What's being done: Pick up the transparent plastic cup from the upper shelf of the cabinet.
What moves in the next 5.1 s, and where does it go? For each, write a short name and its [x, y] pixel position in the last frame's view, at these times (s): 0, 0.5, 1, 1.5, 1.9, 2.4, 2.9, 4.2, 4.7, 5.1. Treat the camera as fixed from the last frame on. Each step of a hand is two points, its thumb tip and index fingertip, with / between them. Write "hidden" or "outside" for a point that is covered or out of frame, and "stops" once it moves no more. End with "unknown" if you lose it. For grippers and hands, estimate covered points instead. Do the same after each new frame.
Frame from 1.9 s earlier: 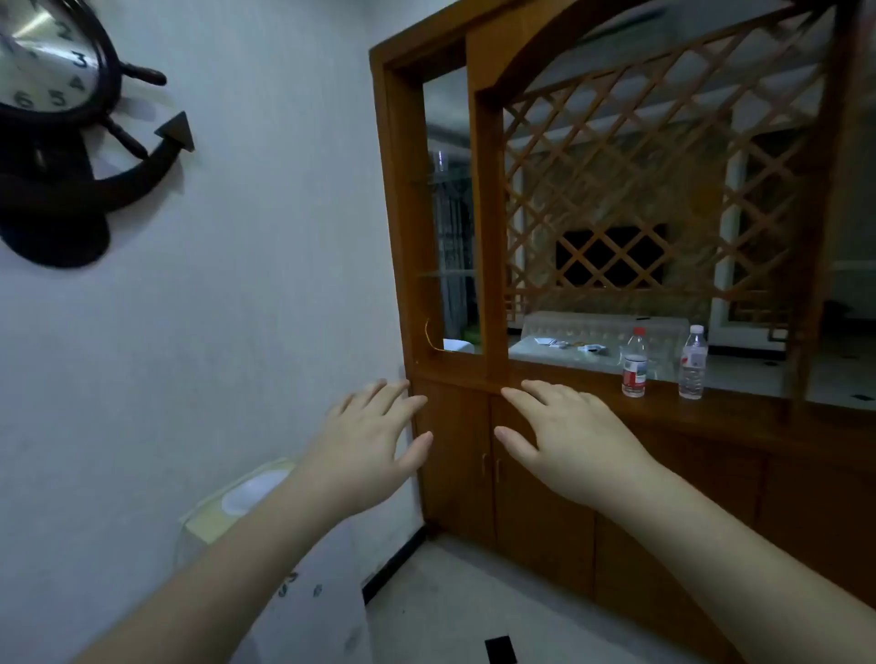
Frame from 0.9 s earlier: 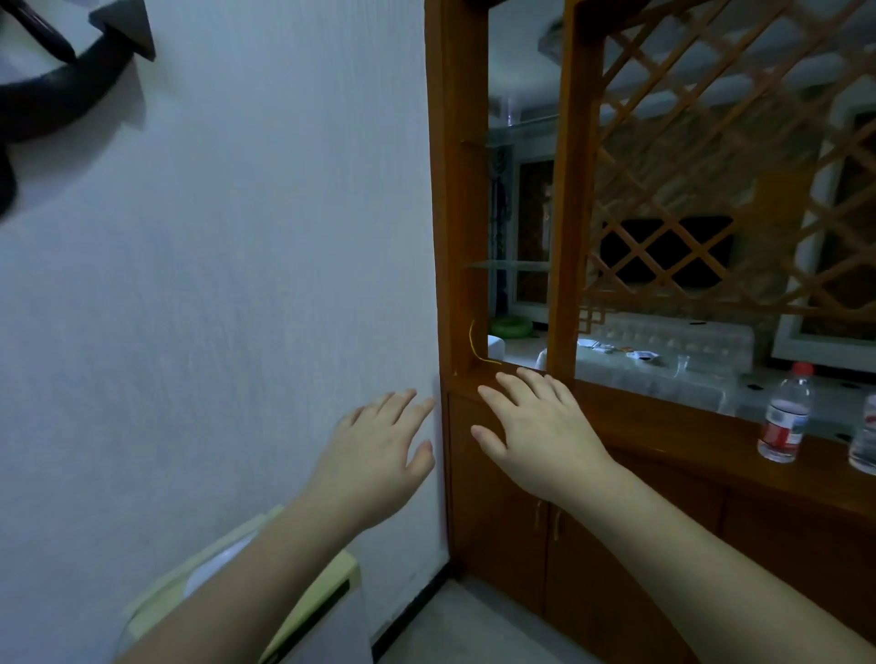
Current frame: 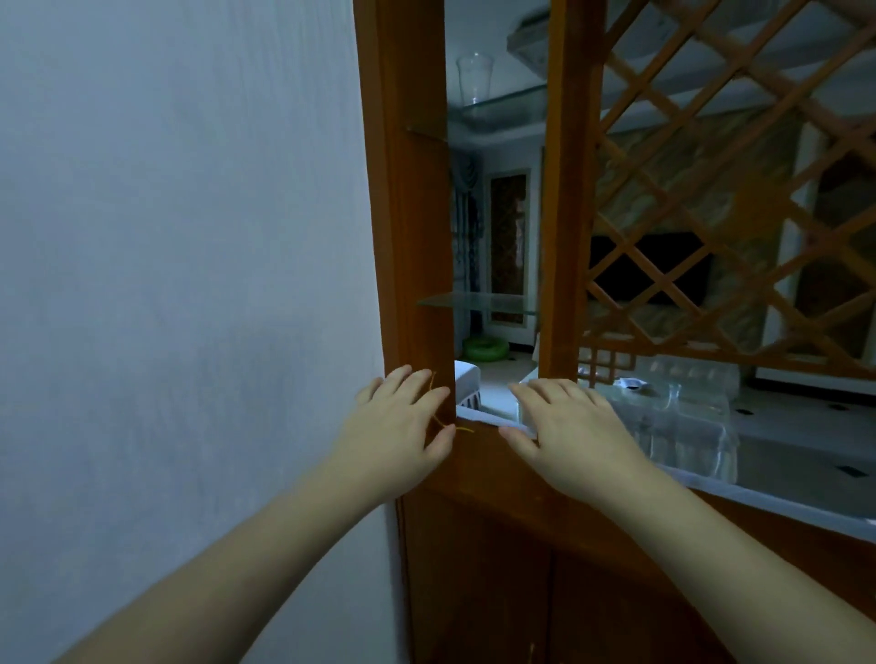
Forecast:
transparent plastic cup: [474, 79] [474, 79] [474, 79] [474, 79] [474, 79] [472, 84] [470, 82] [408, 104] [421, 148] [473, 203]
left hand: [458, 419]/[452, 377] [455, 304]/[448, 277] [418, 241]/[416, 209] [436, 161]/[433, 130] [454, 137]/[450, 102] [469, 117]/[454, 82] [455, 120]/[438, 83] [406, 131]/[407, 124] [406, 168]/[417, 165] [451, 212]/[472, 213]
right hand: [496, 419]/[506, 375] [469, 314]/[477, 284] [428, 237]/[438, 212] [434, 152]/[445, 127] [459, 100]/[465, 77] [460, 67]/[484, 67] [442, 73]/[480, 58] [391, 75]/[406, 88] [404, 118]/[420, 129] [462, 172]/[478, 170]

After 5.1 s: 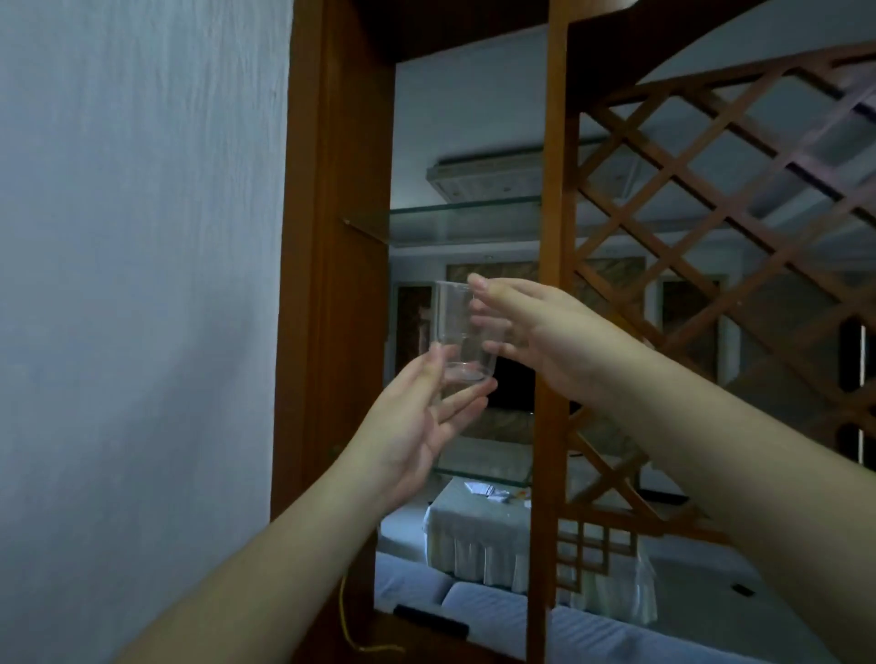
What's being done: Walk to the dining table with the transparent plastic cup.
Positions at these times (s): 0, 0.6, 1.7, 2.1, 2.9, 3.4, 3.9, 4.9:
transparent plastic cup: [465, 331] [553, 592] hidden hidden hidden hidden hidden hidden
left hand: [439, 346]/[463, 346] [525, 603]/[548, 605] unknown
right hand: [467, 286]/[472, 285] [576, 596]/[554, 500] unknown

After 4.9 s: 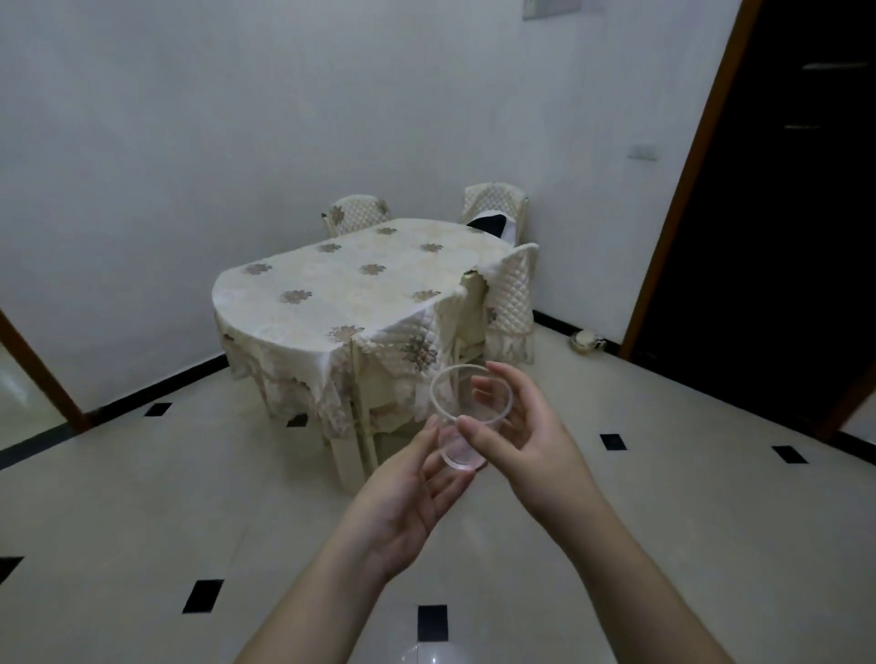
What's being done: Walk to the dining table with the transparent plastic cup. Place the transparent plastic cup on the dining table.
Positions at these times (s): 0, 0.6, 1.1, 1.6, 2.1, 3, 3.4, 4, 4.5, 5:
transparent plastic cup: [469, 413] [492, 297] [593, 269] [652, 244] [630, 206] [669, 179] [643, 181] [586, 178] [565, 183] [541, 188]
left hand: [443, 421]/[473, 424] [474, 304]/[491, 311] [576, 279]/[586, 291] [637, 254]/[650, 261] [621, 213]/[630, 217] [658, 185]/[664, 192] [633, 190]/[643, 191] [578, 186]/[586, 185] [560, 190]/[564, 188] [536, 194]/[537, 195]
right hand: [460, 424]/[482, 368] [484, 294]/[505, 267] [587, 259]/[607, 241] [649, 235]/[664, 220] [627, 201]/[640, 189] [670, 172]/[678, 161] [644, 176]/[647, 168] [587, 176]/[587, 168] [569, 180]/[565, 174] [548, 183]/[536, 181]

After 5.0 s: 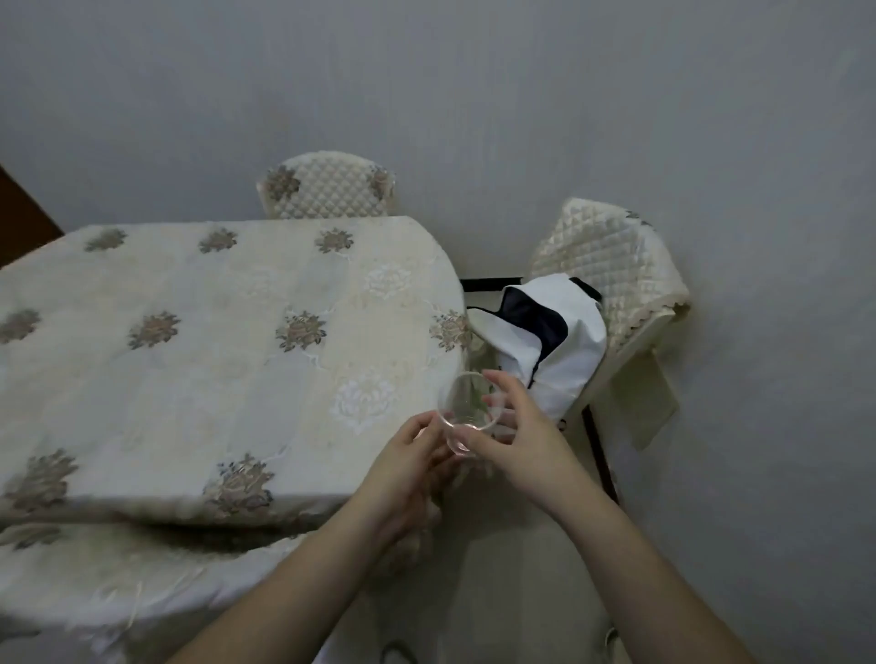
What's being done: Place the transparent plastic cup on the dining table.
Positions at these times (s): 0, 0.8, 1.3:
transparent plastic cup: [471, 409] [274, 367] [233, 403]
left hand: [445, 413]/[462, 417] [272, 382]/[271, 371] [223, 412]/[235, 407]
right hand: [455, 431]/[478, 369] [261, 383]/[272, 338] [227, 413]/[223, 380]

